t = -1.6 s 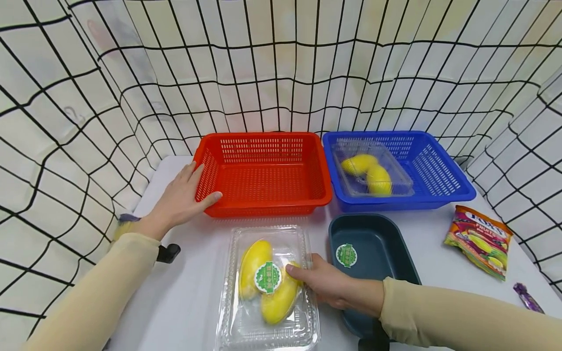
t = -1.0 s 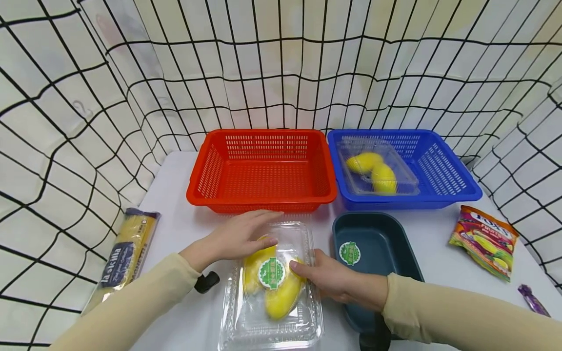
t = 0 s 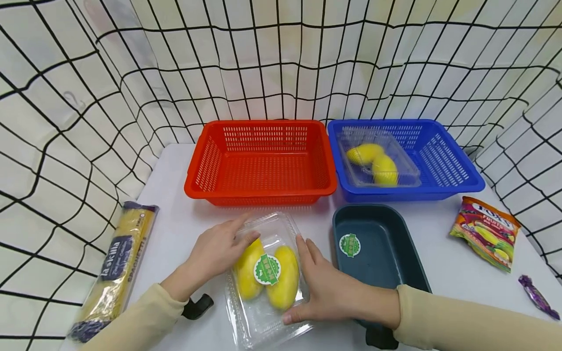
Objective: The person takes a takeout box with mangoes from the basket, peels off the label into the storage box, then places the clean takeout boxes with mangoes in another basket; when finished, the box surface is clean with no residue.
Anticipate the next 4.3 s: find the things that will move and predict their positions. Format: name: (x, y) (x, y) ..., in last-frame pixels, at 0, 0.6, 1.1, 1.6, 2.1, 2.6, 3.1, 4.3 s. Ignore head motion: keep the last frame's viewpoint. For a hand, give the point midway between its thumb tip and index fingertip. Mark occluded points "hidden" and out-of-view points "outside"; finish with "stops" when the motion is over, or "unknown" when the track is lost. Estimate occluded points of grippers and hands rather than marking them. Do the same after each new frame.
clear takeout box with two mangoes: (268, 280) (270, 277) (270, 272) (272, 268) (273, 265) stops
round green and white label: (267, 269) (269, 262) (269, 258) stops
left hand: (243, 223) (248, 235) (255, 243) (253, 240) (252, 249) (251, 255) stops
right hand: (277, 272) (284, 267) (285, 263) (277, 265) (280, 259) (281, 257) (278, 256) (251, 262)

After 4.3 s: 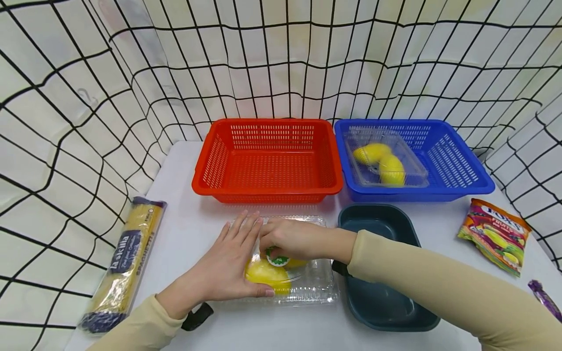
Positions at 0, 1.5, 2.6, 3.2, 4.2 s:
round green and white label: (278, 255) (276, 241) (362, 257) (360, 274) (358, 275)
right hand: (256, 259) (266, 228) (354, 247) (351, 263) (337, 233)

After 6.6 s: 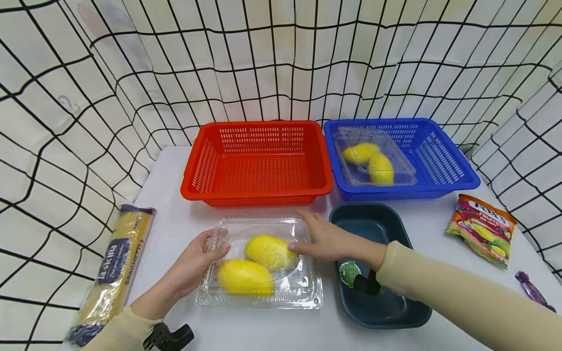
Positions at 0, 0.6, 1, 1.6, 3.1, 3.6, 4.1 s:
clear takeout box with two mangoes: (261, 262) (259, 263) (262, 264) (265, 272) (259, 263) (286, 251) (365, 223)
left hand: (217, 236) (215, 234) (213, 239) (227, 227) (224, 232) (217, 220) (272, 215)
right hand: (282, 227) (273, 230) (285, 244) (272, 236) (270, 239) (296, 220) (383, 199)

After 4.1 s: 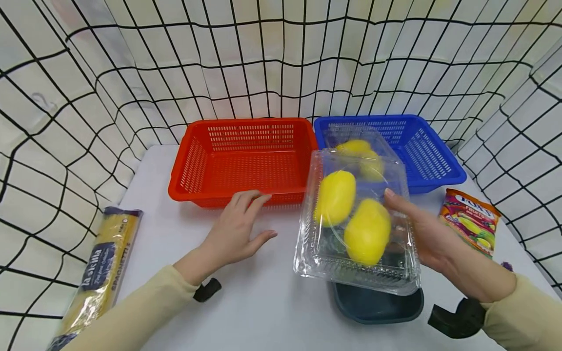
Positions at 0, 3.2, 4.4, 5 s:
clear takeout box with two mangoes: (357, 220) (440, 135) (421, 143) (419, 146)
right hand: (374, 195) (450, 124) (446, 131) (451, 134)

